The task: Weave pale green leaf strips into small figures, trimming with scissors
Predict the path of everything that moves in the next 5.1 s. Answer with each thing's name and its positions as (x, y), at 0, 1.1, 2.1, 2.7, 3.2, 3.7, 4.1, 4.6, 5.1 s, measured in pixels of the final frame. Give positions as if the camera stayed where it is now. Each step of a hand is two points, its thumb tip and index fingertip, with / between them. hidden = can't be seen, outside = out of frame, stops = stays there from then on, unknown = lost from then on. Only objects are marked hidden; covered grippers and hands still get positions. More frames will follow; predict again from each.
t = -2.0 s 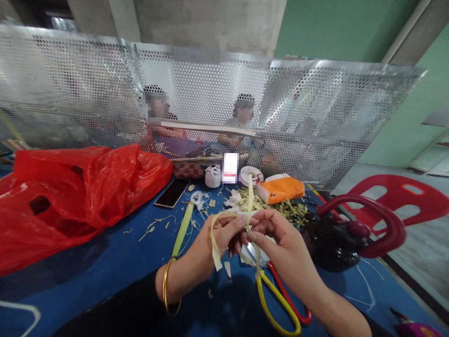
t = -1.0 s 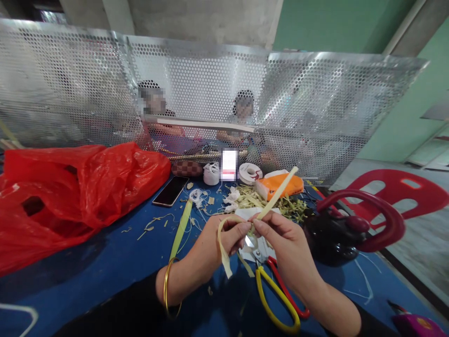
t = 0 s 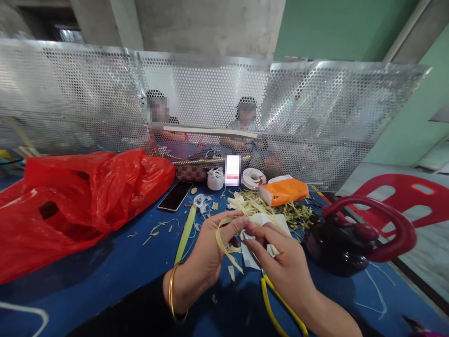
pale green woven leaf strip figure: (241, 229) (250, 226) (253, 229) (257, 234) (252, 245) (252, 245) (259, 252) (265, 251) (257, 237)
left hand: (249, 217)/(245, 215) (255, 226)/(254, 222) (260, 232)/(257, 231) (263, 234)/(260, 241) (261, 241)/(256, 245) (269, 260)/(265, 263) (268, 256)/(261, 272) (269, 258)/(265, 274) (258, 227)/(255, 247)
right hand: (250, 240)/(248, 243) (259, 228)/(261, 228) (261, 223)/(257, 225) (262, 223)/(263, 225) (277, 211)/(293, 188) (254, 234)/(255, 244) (254, 229)/(259, 240) (258, 224)/(265, 238) (258, 229)/(262, 241)

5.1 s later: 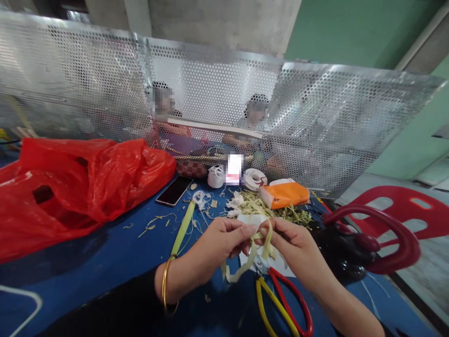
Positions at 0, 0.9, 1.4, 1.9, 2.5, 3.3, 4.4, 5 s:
pale green woven leaf strip figure: (257, 239) (258, 245) (261, 249) (251, 238) (251, 236) (249, 233) (255, 234) (250, 233)
left hand: (260, 228)/(255, 249) (262, 244)/(259, 259) (260, 244)/(262, 256) (250, 223)/(256, 237) (257, 228)/(249, 237) (253, 222)/(249, 234) (263, 242)/(255, 249) (256, 229)/(250, 230)
right hand: (259, 230)/(263, 243) (254, 229)/(251, 239) (261, 219)/(256, 209) (286, 269)/(281, 261) (254, 238)/(260, 249) (257, 237)/(262, 248) (256, 227)/(261, 238) (252, 233)/(257, 246)

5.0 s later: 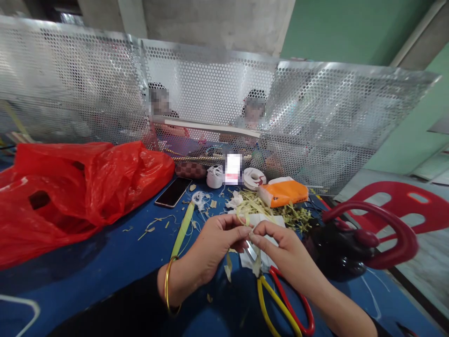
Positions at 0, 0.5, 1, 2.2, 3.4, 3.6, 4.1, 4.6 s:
pale green woven leaf strip figure: (250, 233) (250, 232) (252, 229) (254, 245) (269, 232) (262, 233) (265, 235) (257, 237)
left hand: (255, 228)/(249, 230) (252, 221)/(251, 234) (261, 238)/(257, 247) (259, 235)/(255, 246) (258, 234)/(256, 225) (251, 234)/(254, 221) (260, 242)/(260, 236) (266, 250)/(268, 254)
right hand: (251, 232)/(256, 246) (260, 221)/(259, 235) (256, 226)/(260, 234) (274, 212)/(270, 205) (269, 218)/(270, 225) (263, 223)/(265, 231) (267, 219)/(270, 227) (253, 235)/(258, 239)

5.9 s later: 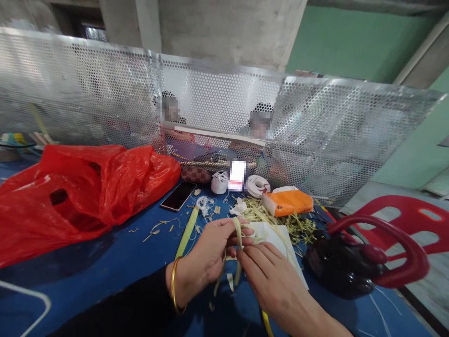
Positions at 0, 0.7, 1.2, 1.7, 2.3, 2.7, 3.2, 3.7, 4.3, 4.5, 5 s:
pale green woven leaf strip figure: (239, 234) (246, 241) (248, 244) (251, 241) (251, 239) (250, 238) stops
left hand: (243, 221)/(247, 223) (262, 236)/(259, 243) (264, 239)/(263, 251) (254, 232)/(257, 237) (255, 230)/(252, 234) (254, 231)/(253, 233) (251, 228)/(255, 232) (255, 228)/(257, 236) (250, 233)/(257, 237) (251, 233)/(256, 238) (251, 234)/(257, 240)
right hand: (247, 265)/(234, 255) (240, 275)/(229, 265) (241, 274)/(234, 267) (266, 244)/(263, 248) (263, 242)/(262, 247) (264, 241)/(263, 246) (265, 244)/(254, 244) (265, 255)/(254, 248) (269, 251)/(254, 250) (265, 249)/(250, 244) (257, 255)/(250, 245)

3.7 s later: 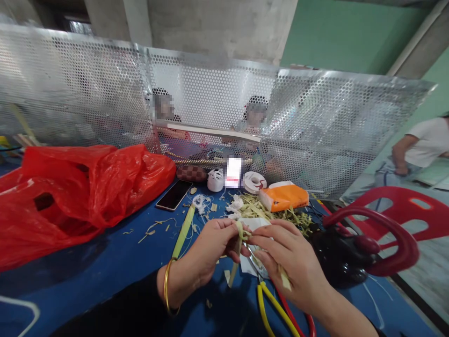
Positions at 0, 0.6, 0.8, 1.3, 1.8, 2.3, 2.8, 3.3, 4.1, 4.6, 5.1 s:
pale green woven leaf strip figure: (243, 235) (243, 236) (242, 235) (243, 235) (242, 234) (243, 236) (249, 235) (251, 236) (252, 234) (250, 229) (248, 230)
left hand: (250, 225)/(252, 233) (245, 230)/(253, 233) (246, 230)/(251, 235) (246, 231)/(253, 237) (246, 228)/(249, 240) (246, 235)/(246, 247) (252, 233)/(254, 247) (253, 233)/(256, 236) (257, 241)/(261, 240) (252, 234)/(252, 237) (250, 234)/(248, 236)
right hand: (260, 252)/(249, 245) (264, 247)/(249, 247) (260, 246)/(246, 241) (252, 251)/(245, 242) (253, 251)/(241, 244) (253, 257)/(243, 245) (255, 234)/(258, 242) (253, 233)/(259, 240) (255, 230)/(258, 245) (260, 238)/(262, 239) (262, 250)/(257, 236)

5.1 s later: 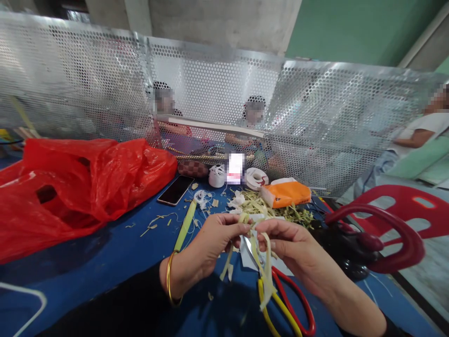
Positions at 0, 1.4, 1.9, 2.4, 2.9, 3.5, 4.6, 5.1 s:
pale green woven leaf strip figure: (250, 225) (253, 228) (259, 240) (264, 250) (264, 253) (261, 249) (248, 229) (244, 223)
left hand: (252, 229)/(250, 231) (255, 231)/(251, 228) (256, 242)/(256, 245) (254, 254)/(259, 263) (266, 267)/(272, 270) (273, 257)/(266, 269) (258, 229)/(257, 235) (258, 227)/(256, 235)
right hand: (264, 245)/(259, 231) (265, 233)/(267, 245) (263, 233)/(257, 228) (266, 226)/(269, 237) (275, 214)/(275, 220) (264, 223)/(263, 226) (281, 225)/(273, 218) (242, 266)/(232, 252)

